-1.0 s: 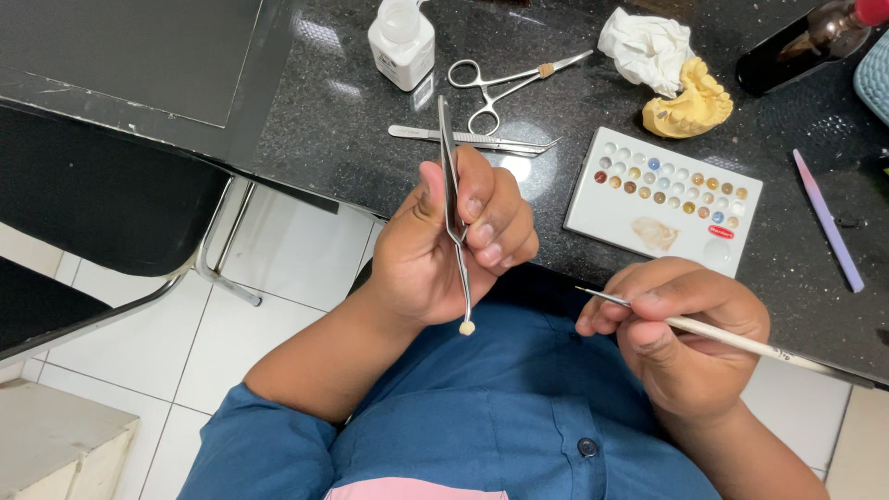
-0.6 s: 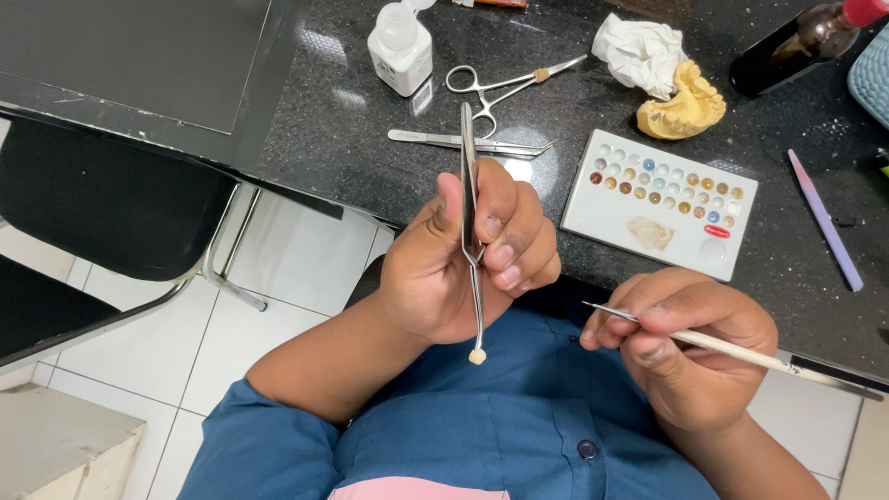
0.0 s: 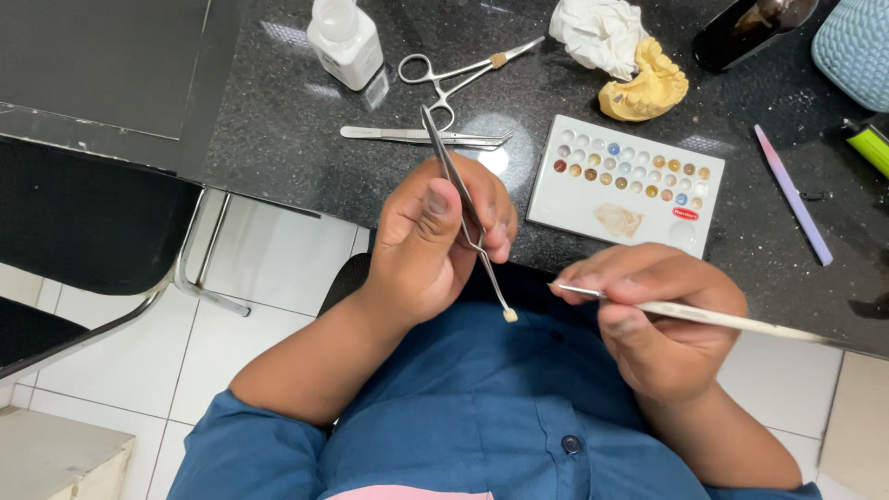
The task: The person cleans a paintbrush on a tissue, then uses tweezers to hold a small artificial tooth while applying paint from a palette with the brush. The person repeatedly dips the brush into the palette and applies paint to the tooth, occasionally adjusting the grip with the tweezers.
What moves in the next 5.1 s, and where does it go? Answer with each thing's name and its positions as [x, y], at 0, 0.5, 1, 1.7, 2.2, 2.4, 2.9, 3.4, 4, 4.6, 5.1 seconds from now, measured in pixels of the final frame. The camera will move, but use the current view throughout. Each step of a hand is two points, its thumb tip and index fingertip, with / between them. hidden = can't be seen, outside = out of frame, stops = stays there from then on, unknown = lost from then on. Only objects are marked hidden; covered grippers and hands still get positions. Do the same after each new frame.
metal cross-action tweezers: [465, 215] [438, 201] [430, 199] [430, 198] [432, 197] [434, 193] [440, 205] stops
thin white paintbrush: [715, 319] [855, 239] [845, 221] [820, 218] [838, 216] [814, 264] [655, 355] [645, 360] stops
small artificial tooth: [510, 315] [478, 295] [468, 296] [467, 295] [469, 293] [468, 288] [457, 302] stops
left hand: [434, 189]/[478, 230] [407, 174]/[448, 221] [401, 170]/[439, 222] [403, 169]/[441, 221] [405, 169]/[442, 221] [409, 161]/[446, 213] [414, 177]/[452, 231] [418, 180]/[456, 234] stops
right hand: [616, 312]/[620, 300] [741, 190]/[773, 196] [709, 182]/[732, 181] [689, 177]/[701, 179] [702, 183]/[724, 182] [697, 236]/[722, 235] [528, 332]/[547, 320] [520, 334]/[538, 323] [516, 331]/[531, 319] stops

